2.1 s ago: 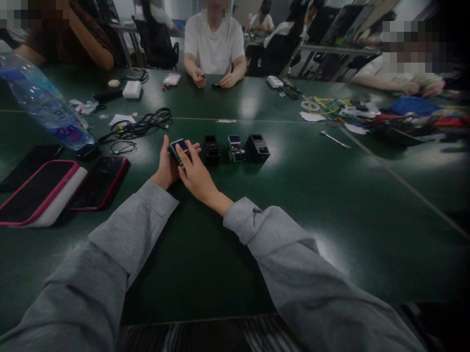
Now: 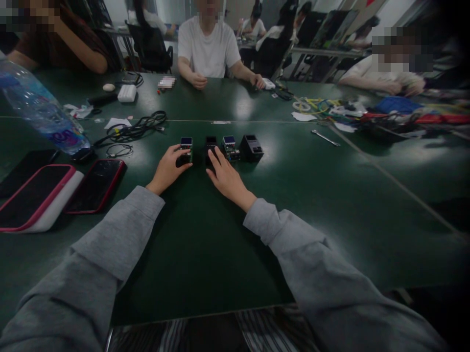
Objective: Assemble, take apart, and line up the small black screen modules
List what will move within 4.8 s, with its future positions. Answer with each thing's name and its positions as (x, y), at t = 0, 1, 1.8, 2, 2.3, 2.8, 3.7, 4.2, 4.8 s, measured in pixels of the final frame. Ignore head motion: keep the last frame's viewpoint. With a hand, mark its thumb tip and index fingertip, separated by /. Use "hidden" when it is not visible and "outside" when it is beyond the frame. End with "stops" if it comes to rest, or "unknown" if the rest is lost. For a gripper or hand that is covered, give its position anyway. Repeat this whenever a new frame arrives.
left hand: (191, 165)/(191, 151) (193, 167)/(193, 152) (194, 165)/(193, 151) (183, 153)/(183, 146) (169, 145)/(174, 148) (179, 150)/(181, 151) (190, 165)/(188, 154) stops
right hand: (209, 171)/(208, 150) (233, 162)/(231, 153) (241, 155)/(238, 146) (261, 148)/(256, 140) (256, 151)/(252, 143) (251, 154)/(250, 146) (255, 150)/(255, 143) (240, 161)/(236, 153) (240, 162)/(238, 152)

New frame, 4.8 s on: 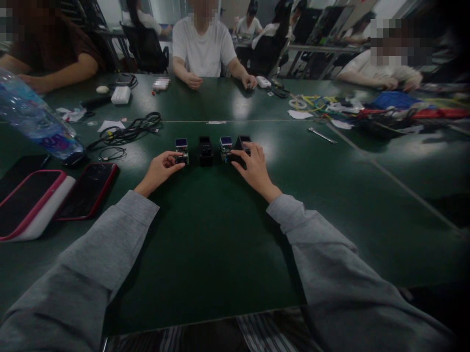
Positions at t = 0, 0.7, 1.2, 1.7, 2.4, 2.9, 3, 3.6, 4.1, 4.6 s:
left hand: (183, 167)/(182, 156) (184, 165)/(182, 156) (183, 165)/(182, 156) (183, 165)/(182, 156) (184, 166)/(182, 157) (183, 162)/(182, 157) (183, 162)/(182, 156) (183, 163)/(182, 157) (182, 161)/(182, 156) (178, 156)/(180, 156)
right hand: (235, 162)/(232, 152) (217, 174)/(212, 157) (218, 172)/(213, 158) (217, 173)/(213, 155) (217, 173)/(214, 156) (222, 168)/(219, 153) (224, 167)/(222, 152) (224, 167)/(220, 156) (225, 166)/(221, 153) (253, 148)/(249, 139)

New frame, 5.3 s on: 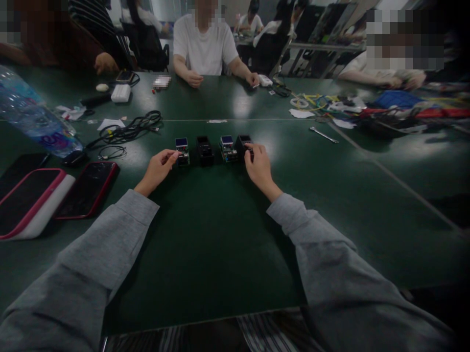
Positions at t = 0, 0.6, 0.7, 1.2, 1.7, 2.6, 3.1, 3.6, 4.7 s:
black plastic module case: (245, 147) (244, 147) (244, 146) (245, 147) (244, 147) (251, 146) (249, 149) (249, 148) (406, 212)
right hand: (248, 151)/(244, 145) (248, 152)/(244, 145) (247, 152)/(244, 145) (244, 156)/(245, 145) (245, 156)/(245, 145) (259, 146)/(258, 142) (250, 149)/(255, 142) (256, 144)/(259, 142) (391, 197)/(426, 170)

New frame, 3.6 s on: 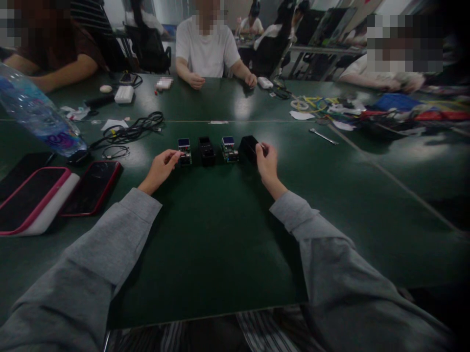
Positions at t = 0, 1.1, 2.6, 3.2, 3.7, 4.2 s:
black plastic module case: (250, 149) (404, 212) (376, 211) stops
left hand: (180, 155)/(182, 156) (176, 154)/(180, 155) (186, 162)/(186, 156) (187, 165)/(187, 156) stops
right hand: (257, 145)/(260, 143) (389, 197)/(422, 171) (227, 164)/(226, 148) (231, 160)/(228, 149) (241, 153)/(240, 145) (239, 153)/(241, 146)

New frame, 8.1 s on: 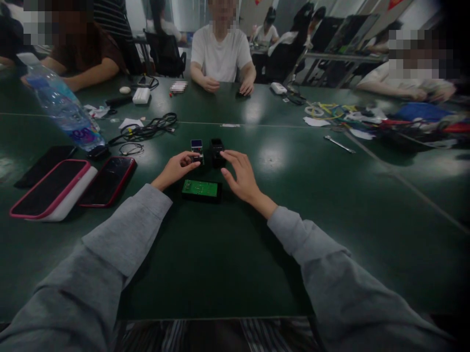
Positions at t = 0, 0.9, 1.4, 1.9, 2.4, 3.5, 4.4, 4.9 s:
black plastic module case: (217, 153) (222, 157) (233, 156) (232, 155) (233, 154) (232, 157) (229, 159) (290, 181)
right hand: (222, 172)/(219, 155) (227, 170)/(225, 159) (231, 167)/(238, 150) (232, 161)/(238, 155) (242, 155)/(240, 157) (235, 166)/(237, 150) (231, 169)/(234, 153) unknown

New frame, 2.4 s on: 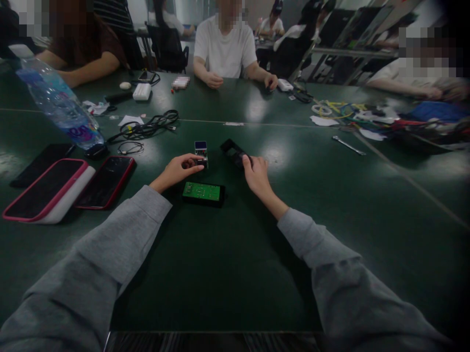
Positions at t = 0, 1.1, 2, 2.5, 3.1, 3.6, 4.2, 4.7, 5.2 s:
circuit board module with small screen: (201, 154) (201, 155) (202, 155) (203, 156) (202, 156) (203, 157) (214, 159) stops
black plastic module case: (236, 154) (235, 158) (233, 161) (298, 186) (451, 246) stops
right hand: (245, 156)/(243, 158) (237, 168)/(240, 150) (234, 170)/(237, 153) unknown

